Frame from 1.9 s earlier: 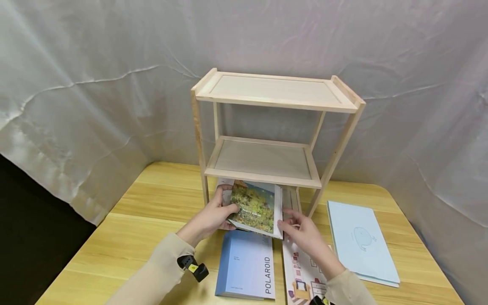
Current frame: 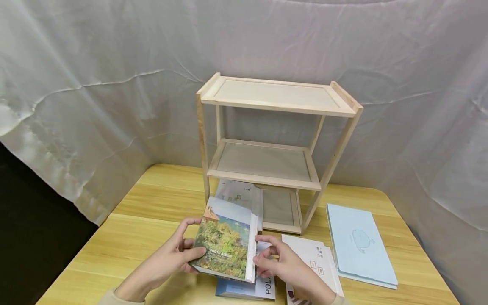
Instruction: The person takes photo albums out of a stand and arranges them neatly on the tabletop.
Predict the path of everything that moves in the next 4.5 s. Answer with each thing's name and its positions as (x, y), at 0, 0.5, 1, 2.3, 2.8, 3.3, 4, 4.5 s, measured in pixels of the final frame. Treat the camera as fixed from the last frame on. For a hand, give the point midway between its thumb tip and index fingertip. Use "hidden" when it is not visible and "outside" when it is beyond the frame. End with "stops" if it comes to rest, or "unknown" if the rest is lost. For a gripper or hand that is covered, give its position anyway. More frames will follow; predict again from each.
photo album with green garden painting cover: (226, 240) (216, 247) (200, 250) (172, 254) (175, 254) (176, 254) (176, 253) (180, 256)
left hand: (206, 232) (195, 238) (180, 242) (155, 248) (158, 250) (160, 250) (161, 243) (167, 236)
right hand: (255, 246) (247, 254) (232, 258) (195, 270) (195, 270) (197, 269) (201, 270) (208, 259)

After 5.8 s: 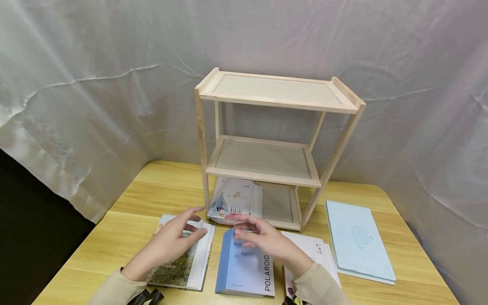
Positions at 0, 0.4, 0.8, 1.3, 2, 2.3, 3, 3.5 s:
left hand: (209, 219) (216, 215) (221, 211) (224, 208) (232, 209) stops
right hand: (234, 224) (248, 214) (253, 208) (254, 202) (254, 197) (255, 195) (257, 194) unknown

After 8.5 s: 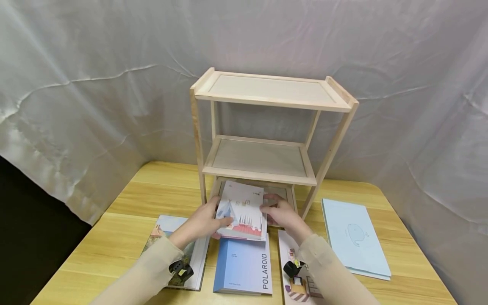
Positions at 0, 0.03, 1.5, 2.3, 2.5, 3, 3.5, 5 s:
white photo album with blue tent and red rug illustration: (242, 210) (242, 210) (237, 225) (221, 236) (221, 239) (216, 244) (201, 247) (158, 232)
left hand: (227, 207) (227, 207) (221, 222) (205, 235) (204, 238) (197, 243) (181, 246) (137, 229)
right hand: (263, 202) (263, 203) (260, 215) (248, 223) (247, 226) (243, 230) (230, 234) (186, 231)

